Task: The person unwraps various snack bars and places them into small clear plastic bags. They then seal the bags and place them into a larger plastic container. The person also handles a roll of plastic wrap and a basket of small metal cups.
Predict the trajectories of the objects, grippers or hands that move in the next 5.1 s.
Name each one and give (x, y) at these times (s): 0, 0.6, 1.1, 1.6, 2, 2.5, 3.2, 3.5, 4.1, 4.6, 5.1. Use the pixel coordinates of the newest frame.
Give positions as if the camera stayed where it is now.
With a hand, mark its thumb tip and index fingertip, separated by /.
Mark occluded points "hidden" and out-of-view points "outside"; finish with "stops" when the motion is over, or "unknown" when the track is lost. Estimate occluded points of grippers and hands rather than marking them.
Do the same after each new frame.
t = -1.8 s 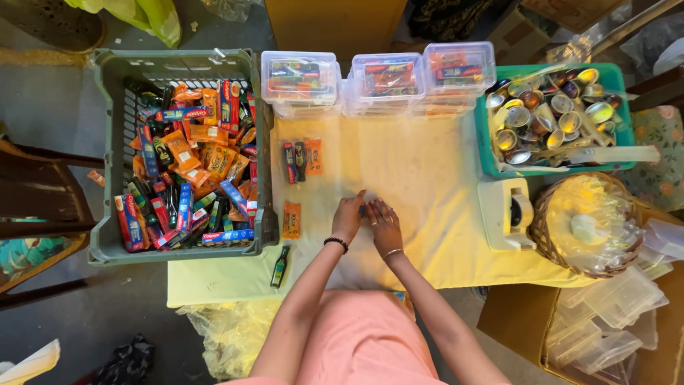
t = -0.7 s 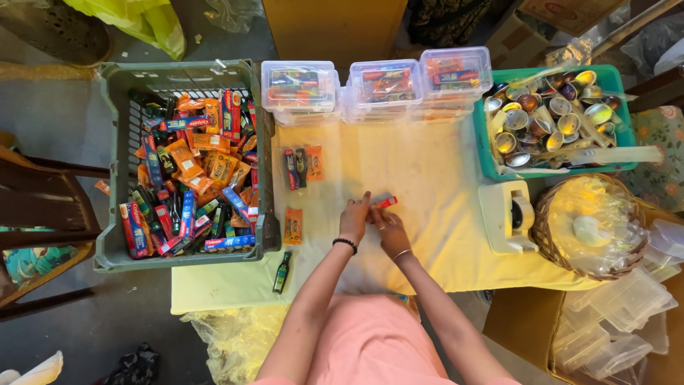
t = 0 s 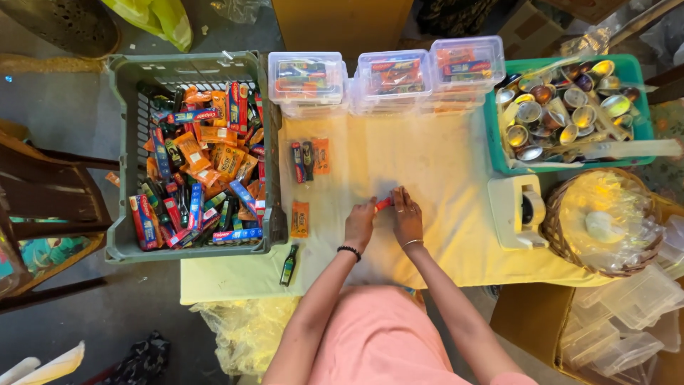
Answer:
small blue and red toothpaste box: (385, 203) (386, 201) (385, 203) (386, 202) (385, 208) (384, 206) (366, 208) (385, 220) (367, 234) (334, 203) (342, 218)
brown cloth: (399, 197) hidden hidden hidden hidden hidden (388, 218) (394, 221) (405, 227) (454, 225) (454, 225)
left hand: (371, 215)/(372, 197) (364, 204)/(369, 197) (365, 204)/(366, 198) (364, 206)/(365, 200) (366, 211)/(370, 206) (363, 208)/(368, 193) (363, 224)/(367, 218) (370, 239)/(372, 237) (350, 242)/(355, 242) (351, 218)/(339, 203) (578, 235)/(583, 226)
right hand: (401, 216)/(396, 190) (391, 223)/(385, 196) (386, 222)/(380, 195) (390, 220)/(381, 195) (399, 226)/(390, 205) (385, 231)/(376, 206) (378, 224)/(385, 201) (374, 254)/(358, 230) (399, 242)/(405, 234) (508, 238)/(509, 235) (579, 230)/(608, 218)

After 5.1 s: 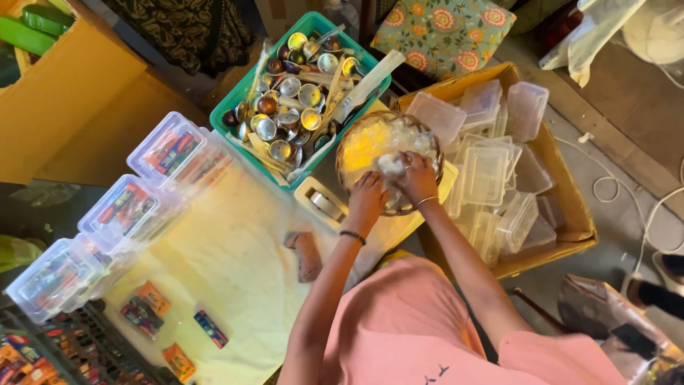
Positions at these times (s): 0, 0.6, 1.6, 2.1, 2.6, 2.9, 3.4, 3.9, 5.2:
small clear plastic bag: hidden hidden hidden hidden (364, 161) (351, 184) (315, 214) (291, 269) (287, 290)
white stone weight: (392, 165) (427, 151) (419, 149) (404, 162) (405, 163) (399, 162) stops
left hand: (382, 193)/(379, 183) (381, 162)/(379, 167) (394, 169)/(381, 156) (382, 166)/(379, 155) (364, 162)/(373, 161) (360, 188)/(364, 183) (313, 228)/(328, 236) (275, 282)/(266, 274) (259, 301)/(267, 295)
right hand: (390, 180)/(400, 153) (419, 155)/(430, 145) (410, 160)/(425, 140) (401, 173)/(408, 149) (405, 174)/(409, 151) (401, 170)/(401, 153) (339, 218)/(343, 216) (309, 274)/(308, 265) (298, 265)/(300, 272)

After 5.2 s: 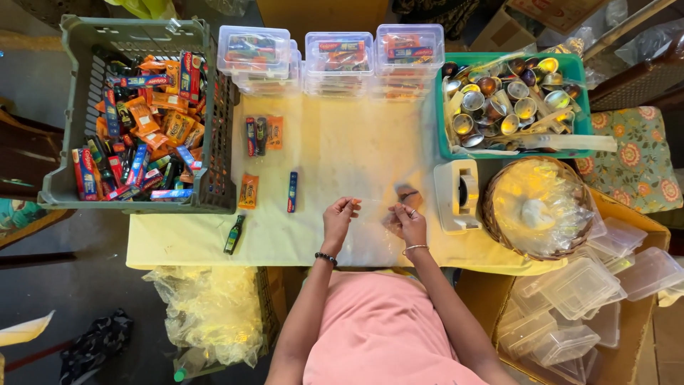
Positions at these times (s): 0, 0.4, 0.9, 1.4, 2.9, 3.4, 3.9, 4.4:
small dark green bottle: (234, 235) (234, 235) (234, 235) (234, 235) (266, 232) (324, 229) (342, 232) (350, 209)
small clear plastic bag: (374, 212) (359, 209) (362, 192) (369, 197) (376, 195) (374, 191) (374, 190) (384, 184)
left hand: (355, 199)/(359, 202) (332, 195)/(340, 198) (343, 203)/(344, 206) (325, 202)/(321, 199) (271, 235)/(260, 228) (317, 226)/(310, 226) (334, 241)/(336, 239) (343, 216)/(343, 211)
right hand: (397, 204)/(390, 210) (379, 215)/(377, 216) (383, 201)/(389, 196) (383, 211)/(382, 196) (378, 212)/(386, 198) (353, 222)/(365, 206) (365, 216)/(367, 210) (370, 201)/(373, 199)

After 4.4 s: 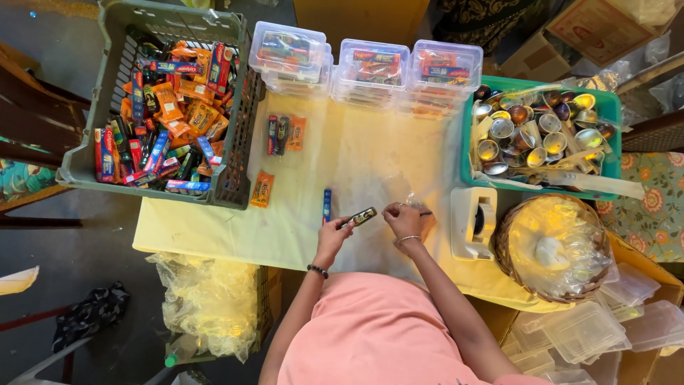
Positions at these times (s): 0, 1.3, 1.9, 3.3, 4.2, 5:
small blue and red toothpaste box: (327, 207) (327, 207) (327, 207) (376, 204) (391, 192) (391, 192)
small dark green bottle: (361, 217) (380, 190) (388, 183) stops
small orange packet: (262, 189) (262, 189) (262, 189) (262, 189) (262, 189) (319, 208)
left hand: (354, 224)/(354, 218) (361, 208)/(363, 207) (364, 205)/(374, 204) (364, 223)/(362, 212) (360, 205)/(358, 198) (304, 217)/(319, 200)

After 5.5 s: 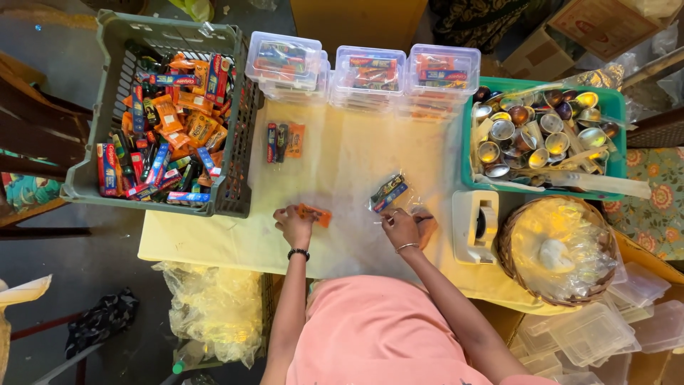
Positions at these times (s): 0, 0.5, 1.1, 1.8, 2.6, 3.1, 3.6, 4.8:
small blue and red toothpaste box: (390, 197) (390, 197) (390, 197) (390, 197) (399, 193) (384, 194) (378, 194) (375, 200)
small dark green bottle: (387, 187) (387, 187) (387, 187) (387, 187) (394, 187) (380, 186) (376, 186) (372, 191)
small orange packet: (313, 215) (343, 223) (371, 225) (401, 208) (409, 203) (386, 207) (380, 207) (377, 213)
small clear plastic bag: (393, 198) (394, 200) (397, 200) (398, 200) (400, 197) (383, 199) (376, 199) (372, 204)
left hand: (314, 215)/(294, 208) (336, 226)/(335, 224) (366, 229)/(367, 225) (383, 219)/(383, 219) (375, 211)/(386, 211) (362, 205)/(366, 208) (365, 218)/(359, 196) (346, 195)/(352, 208)
right hand: (383, 220)/(382, 215) (386, 218)/(386, 215) (384, 220)/(386, 217) (384, 219)/(387, 217) (383, 219)/(386, 216) (383, 215)/(384, 209) (391, 217)/(391, 211) (399, 217)/(400, 209)

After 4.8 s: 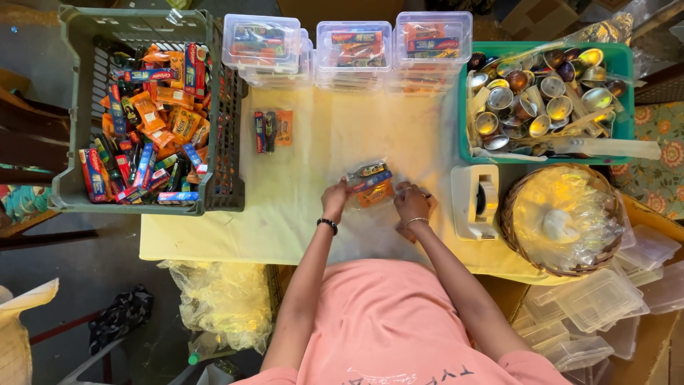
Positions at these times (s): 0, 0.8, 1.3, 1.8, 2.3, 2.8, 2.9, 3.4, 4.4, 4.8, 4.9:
small blue and red toothpaste box: (373, 181) (380, 180) (380, 180) (371, 185) (335, 198) (281, 200) (278, 197) (273, 182) (273, 179) (280, 197) (295, 208)
small dark green bottle: (369, 171) (377, 170) (377, 170) (368, 175) (332, 189) (270, 199) (267, 198) (264, 183) (264, 177) (272, 194) (286, 206)
small orange packet: (375, 194) (388, 193) (388, 193) (378, 197) (341, 211) (295, 201) (293, 196) (286, 181) (283, 183) (290, 199) (305, 206)
brown cloth: (421, 212) (434, 222) stops
small clear plastic bag: (370, 184) (382, 184) (382, 184) (372, 189) (335, 203) (284, 202) (281, 199) (278, 183) (277, 180) (284, 198) (299, 208)
left hand: (342, 177)/(349, 190) (361, 202)/(362, 194) (351, 198)/(358, 198) (342, 199)/(344, 199) (307, 212)/(309, 212) (277, 228)/(282, 226) (278, 223)/(283, 220) (273, 206)/(277, 204) (267, 207)/(260, 205) (270, 221)/(270, 219) (283, 229)/(285, 230)
right hand: (398, 196)/(399, 188) (489, 290)/(487, 284) (592, 336)/(585, 332) (585, 315)/(564, 308) (575, 307)/(581, 303) (574, 241)/(585, 238) (565, 231)/(573, 229) (530, 221)/(536, 216) (313, 183)/(315, 185) (311, 181)/(316, 183) (322, 185)/(327, 186)

